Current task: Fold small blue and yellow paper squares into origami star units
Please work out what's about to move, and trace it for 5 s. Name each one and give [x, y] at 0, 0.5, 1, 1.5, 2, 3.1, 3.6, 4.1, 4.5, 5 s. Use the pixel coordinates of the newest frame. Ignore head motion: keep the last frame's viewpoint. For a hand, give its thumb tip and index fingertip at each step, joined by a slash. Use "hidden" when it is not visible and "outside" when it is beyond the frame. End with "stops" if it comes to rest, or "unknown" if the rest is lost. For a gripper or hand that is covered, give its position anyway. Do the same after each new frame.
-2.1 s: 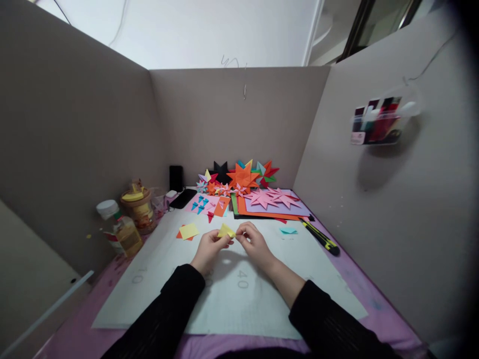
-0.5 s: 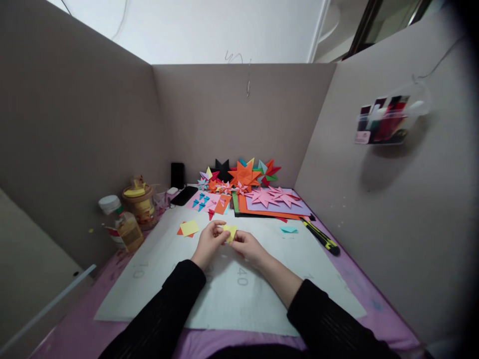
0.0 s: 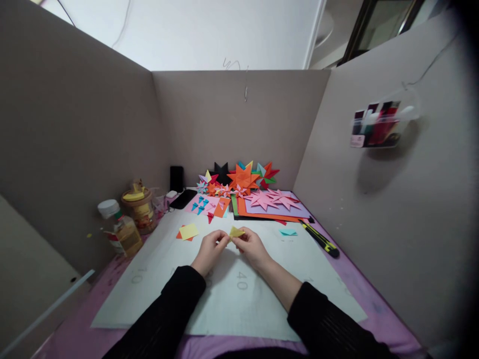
right hand: [233, 238]/[235, 239] [239, 239]/[236, 239] [238, 238]/[237, 238] [233, 241]/[235, 238] [235, 238]/[233, 239] [240, 234]/[244, 223] [240, 233]/[243, 225] [238, 235]/[241, 230] stops

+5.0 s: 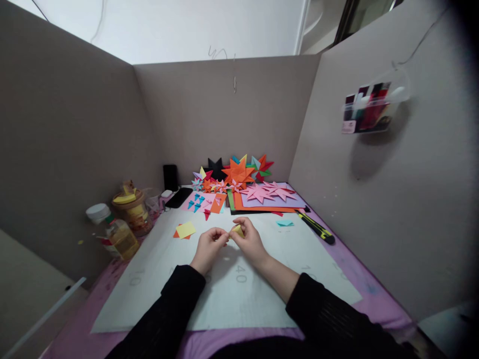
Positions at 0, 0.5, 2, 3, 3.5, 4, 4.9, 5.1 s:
yellow folded origami unit: [236, 229] [237, 231] [236, 223] [223, 234] [227, 233] [224, 233] [227, 238] [227, 238]
left hand: [228, 234]/[228, 238] [227, 236]/[228, 240] [228, 238]/[228, 237] [222, 235]/[220, 228] [225, 237]/[223, 228] [223, 236]/[222, 227] [224, 235]/[222, 226] [225, 237]/[224, 234]
right hand: [233, 233]/[235, 223] [236, 231]/[240, 222] [235, 227]/[236, 227] [234, 229]/[233, 229] [235, 235]/[234, 231] [235, 232]/[234, 229] [233, 235]/[231, 234] [234, 235]/[233, 230]

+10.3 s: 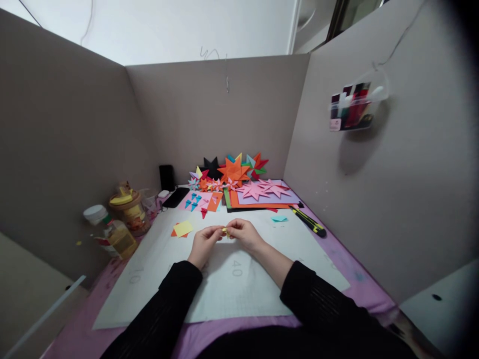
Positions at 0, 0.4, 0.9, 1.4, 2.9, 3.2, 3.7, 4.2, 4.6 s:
left hand: [222, 230]/[225, 228] [225, 234]/[227, 231] [224, 235]/[227, 234] [224, 235]/[225, 239] [222, 232]/[221, 239] [216, 229]/[215, 235] [215, 226]/[215, 232] [217, 228]/[218, 232] [218, 230]/[219, 234]

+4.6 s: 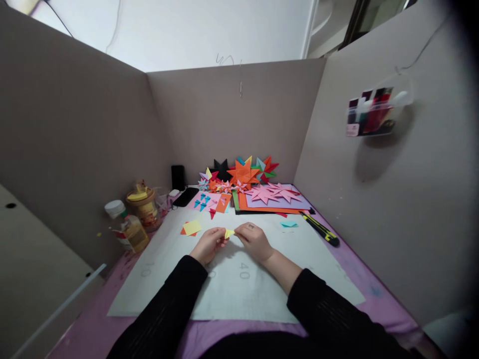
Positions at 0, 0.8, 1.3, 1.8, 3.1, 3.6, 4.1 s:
yellow folded origami unit: [229, 233] [227, 238] [229, 231] [230, 237] [221, 191] [215, 200] [214, 198]
right hand: [237, 234]/[233, 235] [236, 238]/[236, 242] [235, 237]/[236, 240] [236, 235]/[236, 238] [224, 190]/[224, 193] [215, 195]/[216, 196] [213, 212]/[212, 214]

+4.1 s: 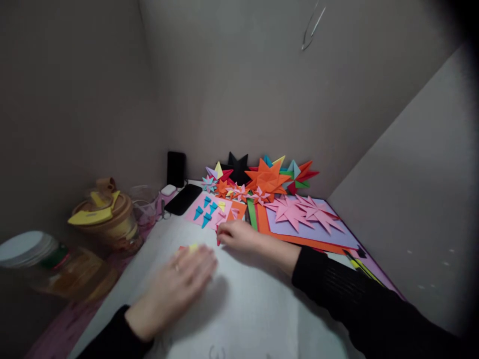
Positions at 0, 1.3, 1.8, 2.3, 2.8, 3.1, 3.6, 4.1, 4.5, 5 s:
yellow paper square: [194, 248] [255, 274] [253, 293] [249, 276] [258, 280] [260, 283] [255, 284] [255, 286] [254, 287] [260, 287]
right hand: [221, 236]/[219, 237] [272, 280]/[270, 281] [268, 289]/[266, 290] [278, 298]/[266, 288] [276, 294]/[276, 294] [276, 290]/[279, 291] [273, 292]/[271, 291] [273, 293]/[272, 295] [273, 295]/[271, 296] [281, 291]/[279, 296]

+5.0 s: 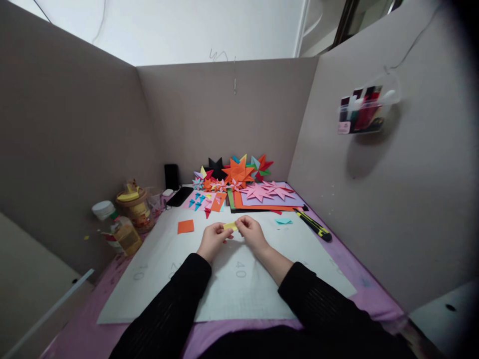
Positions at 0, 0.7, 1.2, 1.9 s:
right hand: [237, 221]/[239, 226] [235, 224]/[236, 229] [232, 226]/[233, 226] [231, 228]/[237, 232]

